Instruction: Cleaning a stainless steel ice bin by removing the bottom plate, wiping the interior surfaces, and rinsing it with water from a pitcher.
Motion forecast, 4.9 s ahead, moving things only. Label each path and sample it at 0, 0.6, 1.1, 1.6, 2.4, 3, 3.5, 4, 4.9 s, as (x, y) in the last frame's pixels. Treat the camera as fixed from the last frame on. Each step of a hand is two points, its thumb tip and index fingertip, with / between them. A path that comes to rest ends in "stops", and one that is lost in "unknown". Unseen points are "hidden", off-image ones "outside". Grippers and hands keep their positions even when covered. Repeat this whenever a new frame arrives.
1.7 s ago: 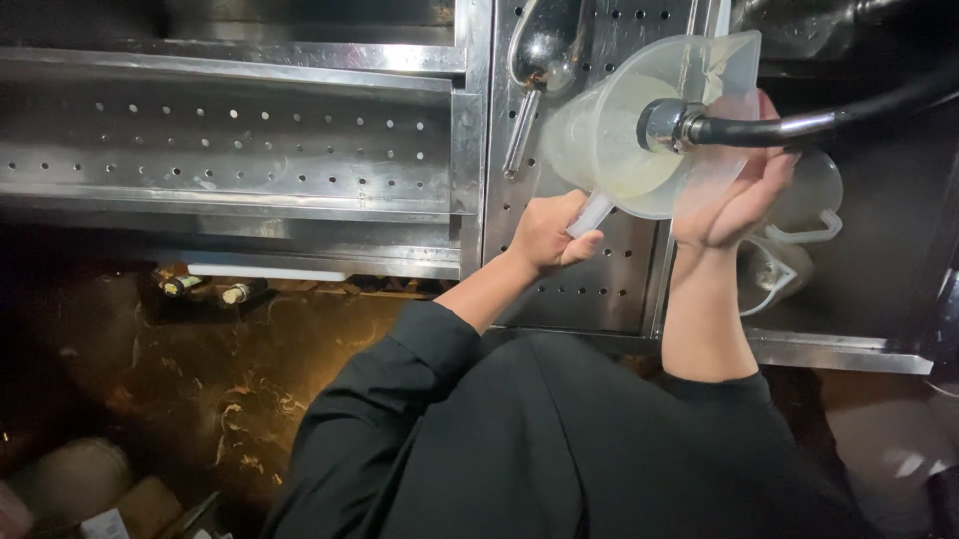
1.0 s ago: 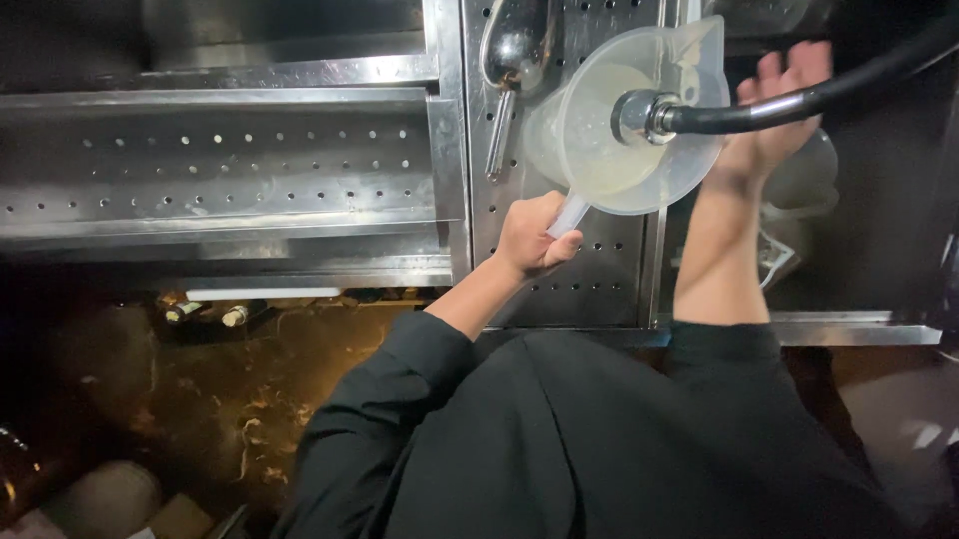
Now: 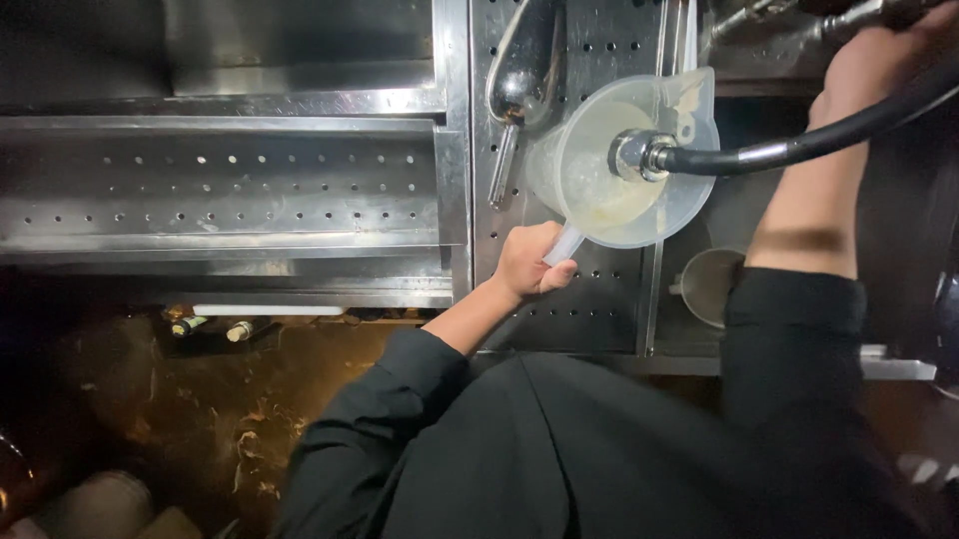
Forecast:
large translucent plastic pitcher: (620, 159) (613, 148) (617, 156) (603, 170) (249, 154) outside (147, 178) (190, 188) (203, 192)
black flexible faucet hose with chrome nozzle: (794, 148) (821, 148) (863, 208) (845, 192) (845, 192) hidden hidden hidden hidden
left hand: (572, 262)/(557, 253) (575, 253)/(556, 248) (572, 264)/(564, 258) (497, 276)/(489, 246) (89, 268)/(63, 260) (139, 258)/(114, 249) (155, 262)/(150, 259) (55, 156)/(57, 160) (8, 165)/(27, 174)
right hand: (904, 29)/outside (895, 147)/(842, 88) (779, 216)/(792, 213) (552, 280)/(555, 262) (300, 222)/(352, 220) (42, 185)/(64, 185) (186, 181)/(199, 181) (236, 205)/(255, 211) (244, 219)/(266, 222)

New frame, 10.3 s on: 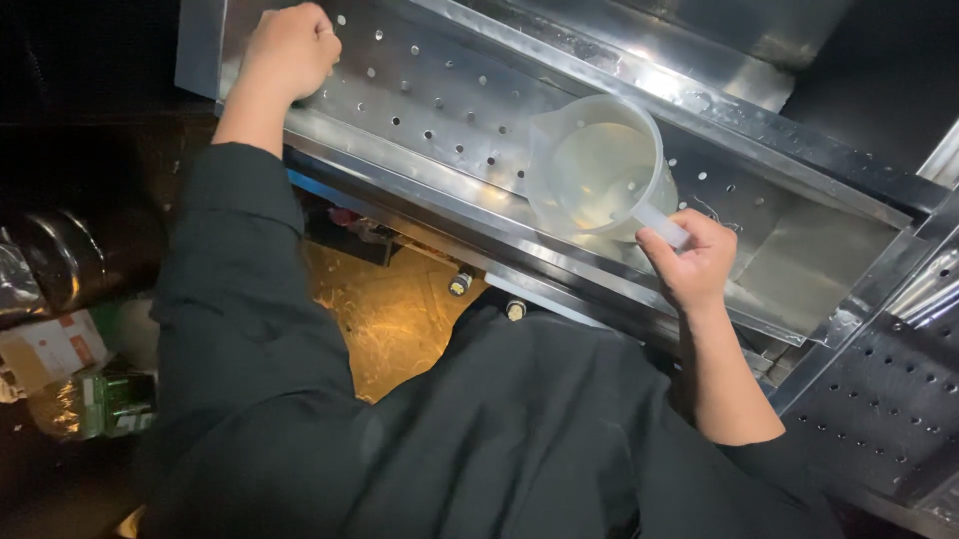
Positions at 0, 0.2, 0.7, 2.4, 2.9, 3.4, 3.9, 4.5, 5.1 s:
large translucent plastic pitcher: (599, 171) (597, 168) (591, 132) (547, 142) (469, 130) (647, 185) (797, 260) (889, 373) (906, 367)
left hand: (315, 40)/(326, 53) (310, 56)/(317, 61) (261, 258)/(274, 271) (296, 238)/(258, 229) unknown
right hand: (642, 229)/(659, 241) (640, 228)/(656, 240) (646, 188)/(666, 207) (591, 156)/(618, 181) (491, 122)/(536, 138) (670, 217)/(701, 218) (846, 327)/(865, 320) (930, 414)/(941, 421) (940, 400)/outside

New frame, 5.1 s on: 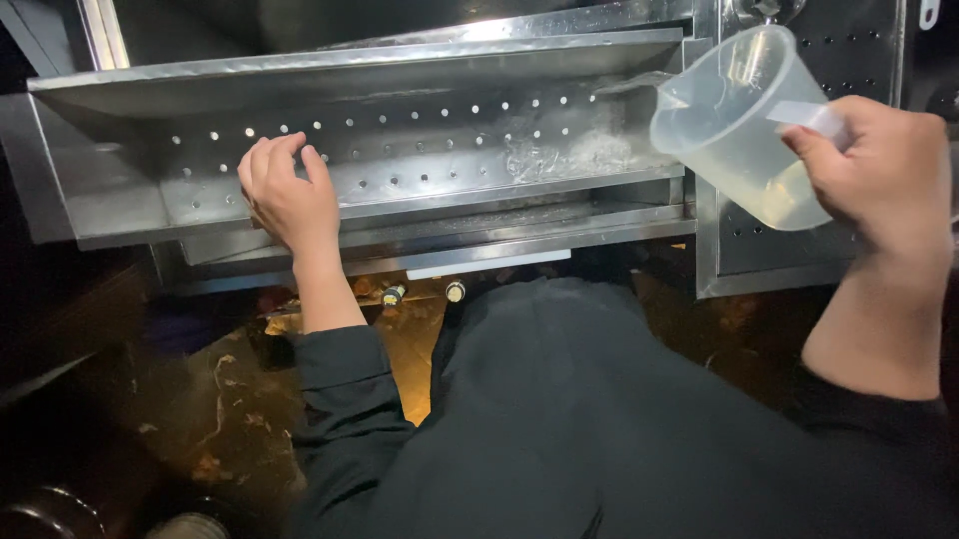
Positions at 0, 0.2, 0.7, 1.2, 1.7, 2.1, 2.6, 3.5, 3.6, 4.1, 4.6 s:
large translucent plastic pitcher: (749, 126) (698, 113) (471, 80) (303, 129) (546, 78) (691, 64) (672, 55) (733, 80) (747, 84) (850, 127) (921, 101)
left hand: (302, 152)/(303, 143) (270, 159)/(279, 148) (178, 247)/(181, 238) (211, 292)/(206, 281) (244, 243)/(245, 231) (347, 197)/(356, 191) (388, 206)/(396, 201) (454, 202)/(463, 197) (481, 207)/(488, 200) (631, 234)/(646, 223) (688, 221)/(704, 212)
right hand: (786, 130)/(814, 135) (727, 116)/(762, 123) (463, 96)/(520, 76) (288, 135)/(297, 90) (492, 140)/(542, 121) (635, 131)/(657, 148) (643, 138)/(639, 160) (701, 162)/(700, 167) (709, 160)/(722, 173) (917, 185)/(925, 177) outside/(940, 204)

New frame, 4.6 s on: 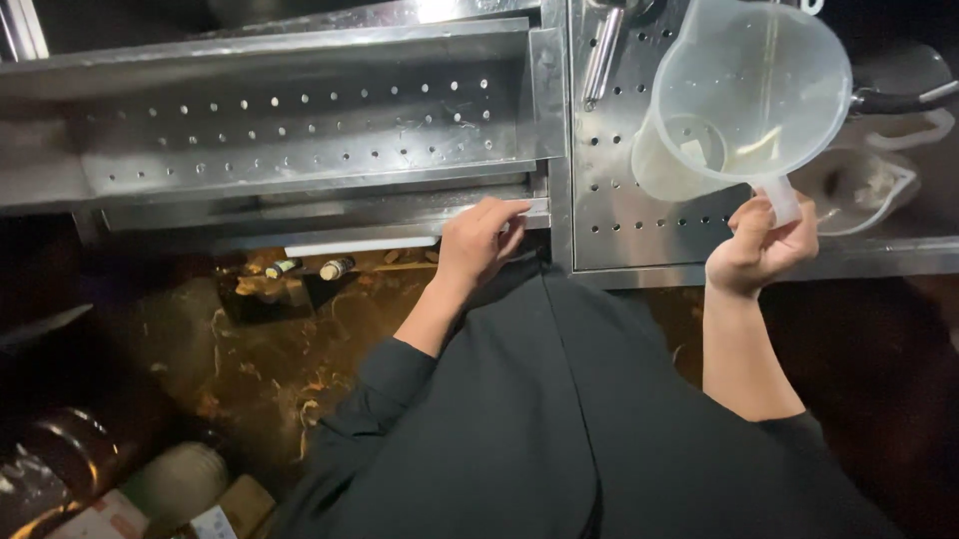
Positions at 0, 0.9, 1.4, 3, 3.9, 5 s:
large translucent plastic pitcher: (742, 102) (734, 95) (734, 72) (794, 4) outside outside
black flexible faucet hose with chrome nozzle: (914, 100) (914, 100) (914, 100) (914, 100) outside outside
left hand: (516, 215)/(526, 208) (338, 176)/(329, 172) (412, 204)/(407, 202) (754, 137)/(713, 149) (787, 92)/(735, 105) (757, 104)/(715, 123)
right hand: (762, 209)/(752, 214) (705, 211)/(765, 190) (701, 251)/(773, 188) outside outside outside

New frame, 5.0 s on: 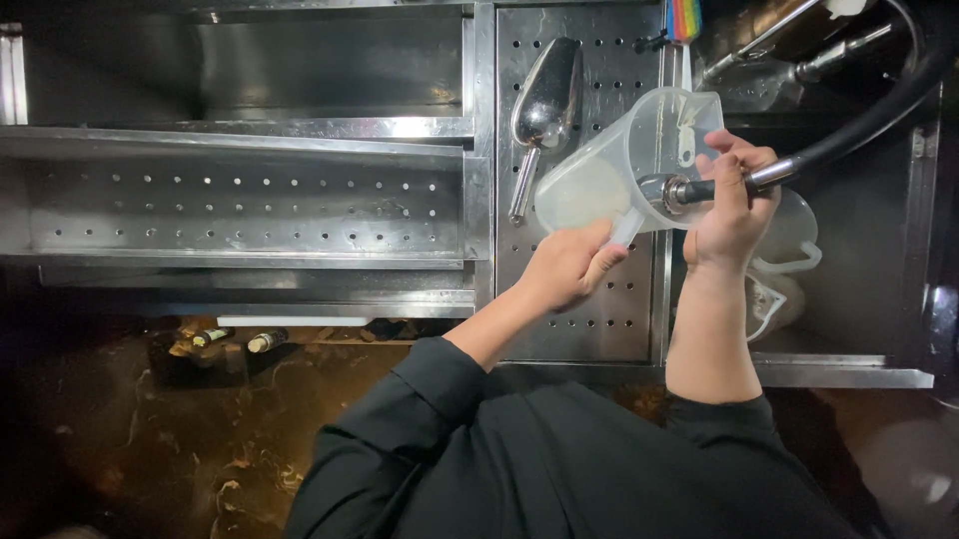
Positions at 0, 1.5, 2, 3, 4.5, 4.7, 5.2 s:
black flexible faucet hose with chrome nozzle: (802, 160) (801, 162) (800, 163) (800, 164) (712, 181) stops
left hand: (621, 248)/(599, 256) (621, 261)/(600, 258) (622, 265)/(599, 261) (621, 274)/(597, 267) (624, 274)/(611, 269) stops
right hand: (729, 156)/(727, 165) (710, 159)/(729, 159) (712, 161)/(728, 159) (712, 166)/(730, 160) stops

